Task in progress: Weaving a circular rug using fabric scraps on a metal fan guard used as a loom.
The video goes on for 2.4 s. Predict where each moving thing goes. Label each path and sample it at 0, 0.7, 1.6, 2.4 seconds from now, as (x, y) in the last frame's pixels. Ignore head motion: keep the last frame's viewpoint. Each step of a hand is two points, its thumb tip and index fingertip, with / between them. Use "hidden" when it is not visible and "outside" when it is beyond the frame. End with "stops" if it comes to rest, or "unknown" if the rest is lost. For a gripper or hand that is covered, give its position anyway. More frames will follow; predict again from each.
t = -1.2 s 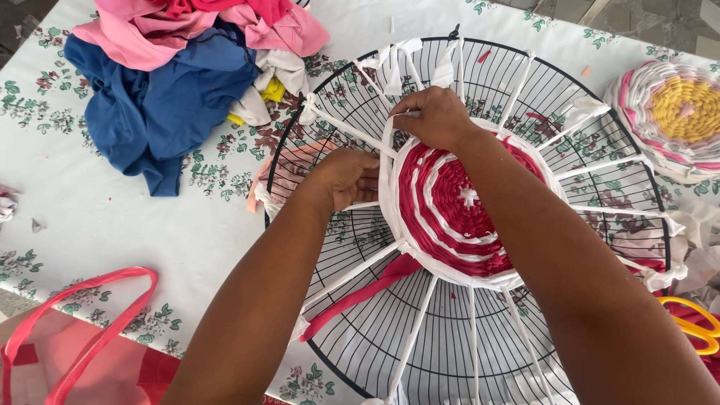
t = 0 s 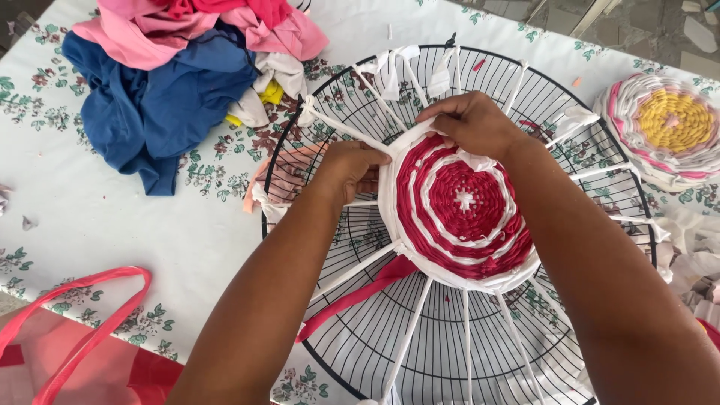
white fabric weaving strip: (402, 142) (401, 140) (416, 136) (426, 136)
left hand: (389, 157)/(381, 156) (388, 165)/(377, 157) (405, 134)/(409, 132) (411, 125)/(410, 135)
right hand: (444, 125)/(422, 120) (432, 121)/(425, 117) (445, 122)/(438, 111) (451, 126)/(452, 118)

